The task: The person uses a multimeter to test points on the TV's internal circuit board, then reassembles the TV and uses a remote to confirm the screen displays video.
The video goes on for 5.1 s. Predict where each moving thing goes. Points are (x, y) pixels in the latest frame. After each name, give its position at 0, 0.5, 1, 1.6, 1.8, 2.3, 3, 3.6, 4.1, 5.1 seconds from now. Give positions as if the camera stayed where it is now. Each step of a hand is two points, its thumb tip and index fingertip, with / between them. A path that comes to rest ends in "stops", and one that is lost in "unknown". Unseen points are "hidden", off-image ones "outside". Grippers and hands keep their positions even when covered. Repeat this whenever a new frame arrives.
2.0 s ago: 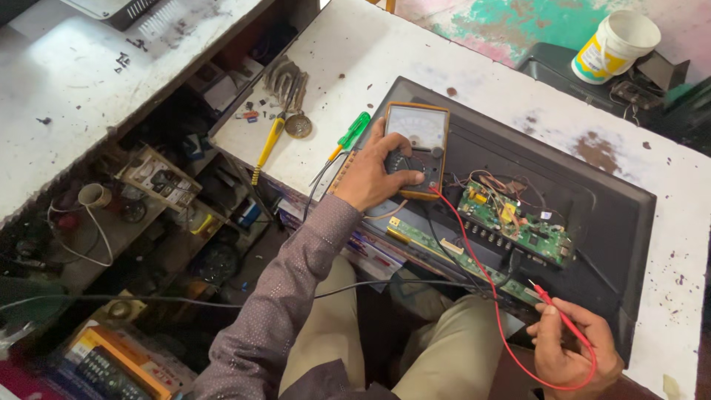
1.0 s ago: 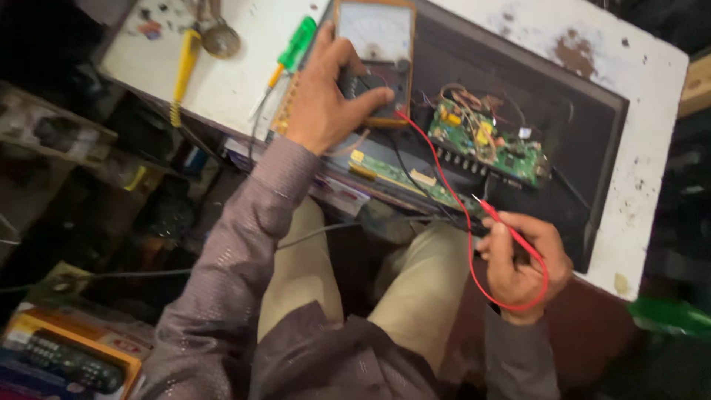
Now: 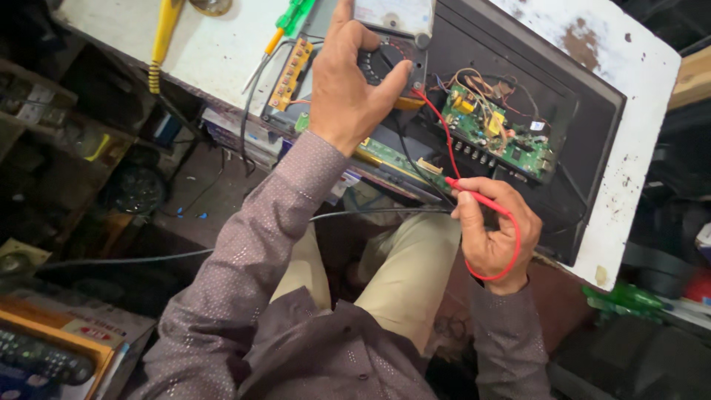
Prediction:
orange analog multimeter: (389, 40) (395, 52) (387, 55) (385, 49) (380, 49) (375, 45) (378, 46) (362, 39) (357, 33) (390, 26)
red test probe with lead: (472, 193) (469, 207) (457, 204) (445, 198) (437, 196) (432, 190) (435, 191) (587, 194) (558, 182) (459, 191)
left hand: (402, 65)/(369, 51) (408, 79)/(372, 62) (401, 84)/(353, 62) (399, 87)/(339, 13) (394, 89)/(341, 24) (386, 82)/(352, 69) (377, 61)/(330, 17) (336, 38)/outside (332, 33)/outside (350, 110)/(337, 85)
right hand: (466, 191)/(465, 182) (459, 204)/(458, 195) (445, 204)/(445, 194) (432, 200)/(436, 190) (425, 199)/(431, 189) (422, 195)/(427, 185) (421, 192)/(428, 184) (574, 185)/(576, 172) (546, 179)/(549, 170) (446, 191)/(447, 182)

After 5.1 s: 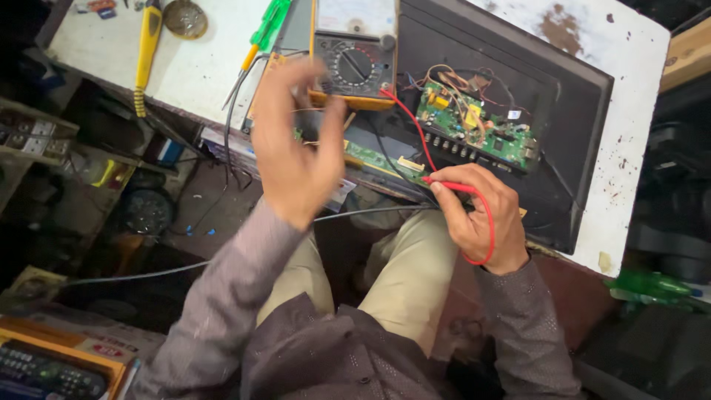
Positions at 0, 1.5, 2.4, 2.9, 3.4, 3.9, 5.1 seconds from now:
red test probe with lead: (451, 186) (469, 185) (570, 224) (491, 249) (558, 227) (515, 230) (542, 224)
black test probe with lead: (559, 177) (559, 177) (559, 174) (445, 228) (317, 134) (308, 132) (251, 173)
left hand: (333, 114)/(317, 90) (313, 297)/(301, 298) (353, 295)/(339, 295) (405, 243)/(427, 220) (318, 134)/(332, 119) (316, 140)/(315, 129) (274, 175)/(269, 164)
right hand: (438, 186)/(438, 177) (459, 180)/(459, 170) (561, 203)/(564, 203) (457, 256)/(476, 247) (573, 251)/(555, 225) (513, 244)/(516, 233) (553, 236)/(542, 230)

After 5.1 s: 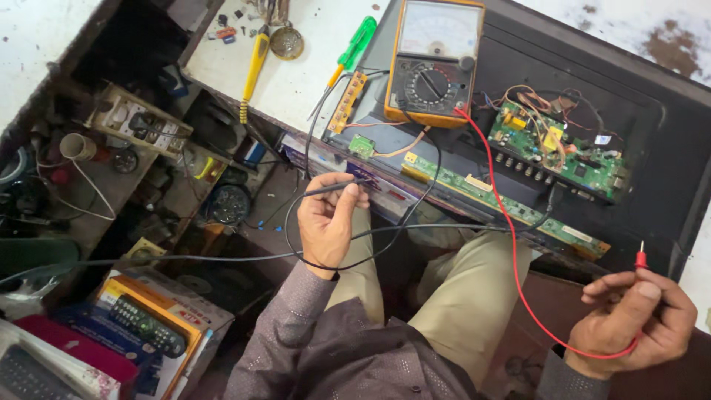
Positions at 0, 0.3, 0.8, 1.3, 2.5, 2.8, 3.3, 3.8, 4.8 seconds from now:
red test probe with lead: (641, 270) (639, 265) (644, 265) (642, 259) (621, 285) (612, 281) (502, 234) (485, 242) (473, 235)
black test probe with lead: (338, 186) (327, 184) (316, 166) (314, 169) (606, 158) (597, 162) (618, 156) (632, 174) (615, 174)
left hand: (352, 188)/(349, 177) (345, 183)/(342, 177) (332, 165)/(330, 157) (334, 167)/(331, 159) (599, 175)/(598, 165) (598, 180)/(597, 166) (609, 179)/(614, 169) (630, 192)/(633, 180) (614, 191)/(617, 183)
right hand: (655, 285)/(641, 277) (645, 284)/(635, 278) (644, 284)/(632, 278) (640, 278)/(633, 270) (613, 294)/(618, 282) (605, 295)/(612, 282) (493, 230)/(500, 218) (475, 235)/(489, 249) (470, 225)/(479, 240)

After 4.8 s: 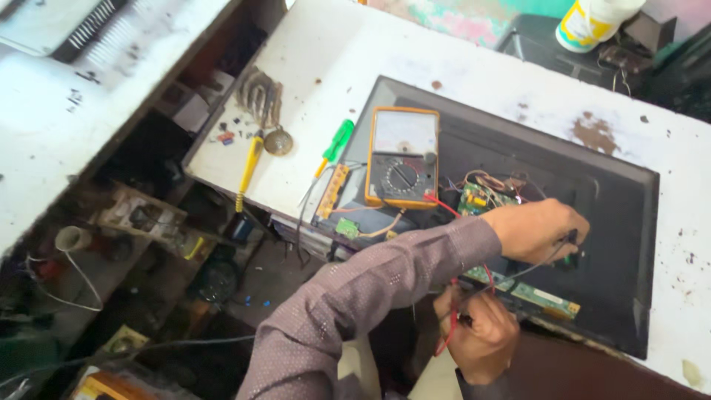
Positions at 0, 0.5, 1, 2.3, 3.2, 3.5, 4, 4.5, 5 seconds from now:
black test probe with lead: (569, 238) (565, 234) (566, 234) (560, 230) (479, 250) (479, 252) (484, 252) (483, 252) (477, 252)
left hand: (573, 252)/(574, 245) (569, 250)/(571, 240) (568, 248)/(565, 240) (564, 247)/(563, 239) (468, 261)/(476, 258) (469, 261)/(479, 258) (472, 262)/(483, 256) (469, 260)/(479, 259) (469, 257)/(477, 256)
right hand: (450, 293)/(460, 307) (449, 295)/(457, 306) (445, 293)/(453, 302) (444, 293)/(452, 300) (445, 311)/(453, 308) (446, 307)/(459, 306) (453, 295)/(463, 309) (447, 293)/(459, 308) (445, 290)/(453, 305)

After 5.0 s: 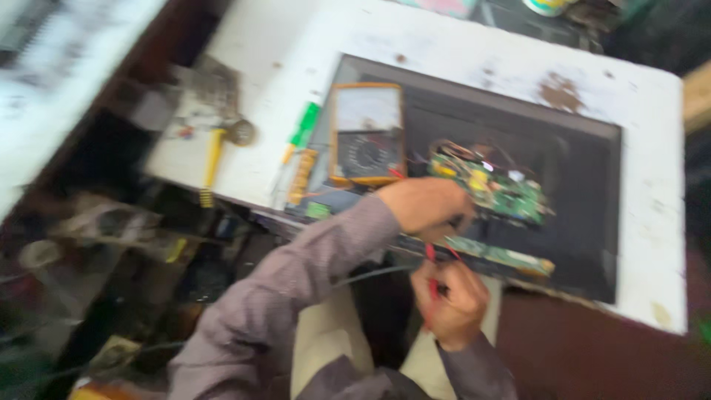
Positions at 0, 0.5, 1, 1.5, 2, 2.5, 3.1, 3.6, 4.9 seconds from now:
red test probe with lead: (432, 268) (427, 266) (483, 271) (429, 161) (427, 179) (479, 282) (543, 287) (561, 294) (590, 247)
black test probe with lead: (454, 223) (443, 221) (387, 242) (312, 195) (329, 190) (382, 220) (395, 214) (521, 223) (570, 194)
left hand: (447, 230)/(454, 228) (439, 233)/(446, 229) (405, 238)/(405, 221) (324, 185)/(325, 168) (354, 175)/(341, 159) (400, 222)/(402, 191) (407, 217)/(402, 201) (524, 224)/(533, 207) (572, 206)/(563, 192)
right hand: (425, 264)/(434, 277) (421, 266)/(432, 283) (477, 282)/(491, 271) (407, 176)/(411, 161) (411, 185)/(411, 176) (471, 285)/(484, 270) (533, 282)/(544, 273) (554, 290)/(567, 279) (598, 246)/(587, 234)

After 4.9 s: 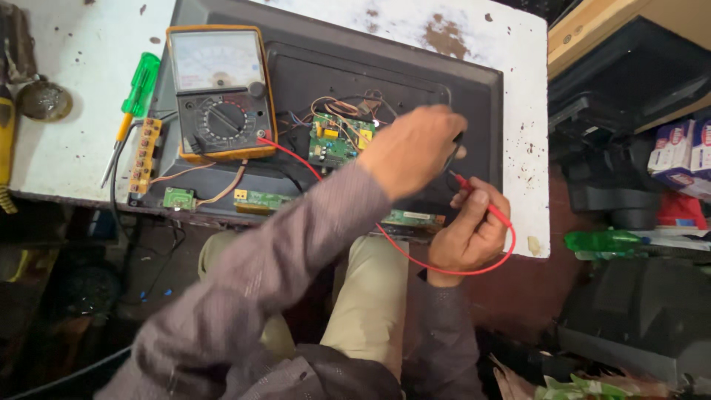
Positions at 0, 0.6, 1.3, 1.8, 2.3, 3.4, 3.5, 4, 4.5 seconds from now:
red test probe with lead: (475, 193) (464, 213) (431, 163) (430, 153) (426, 147) (409, 234) (398, 253) (370, 279) (379, 231)
black test probe with lead: (457, 142) (451, 104) (447, 109) (453, 109) (456, 112) (456, 104) (457, 105) (470, 106) (478, 108)
left hand: (459, 154)/(451, 141) (447, 125)/(440, 125) (444, 121)/(440, 123) (448, 118)/(445, 122) (448, 130)/(451, 122) (447, 121)/(444, 121) (451, 120)/(445, 121) (460, 121)/(456, 125) (469, 125)/(468, 111)
right hand: (481, 192)/(472, 181) (467, 208)/(459, 196) (419, 154)/(415, 152) (422, 148)/(418, 148) (421, 146)/(424, 149) (404, 226)/(404, 218) (390, 247)/(398, 242) (359, 266)/(371, 263) (373, 226)/(377, 223)

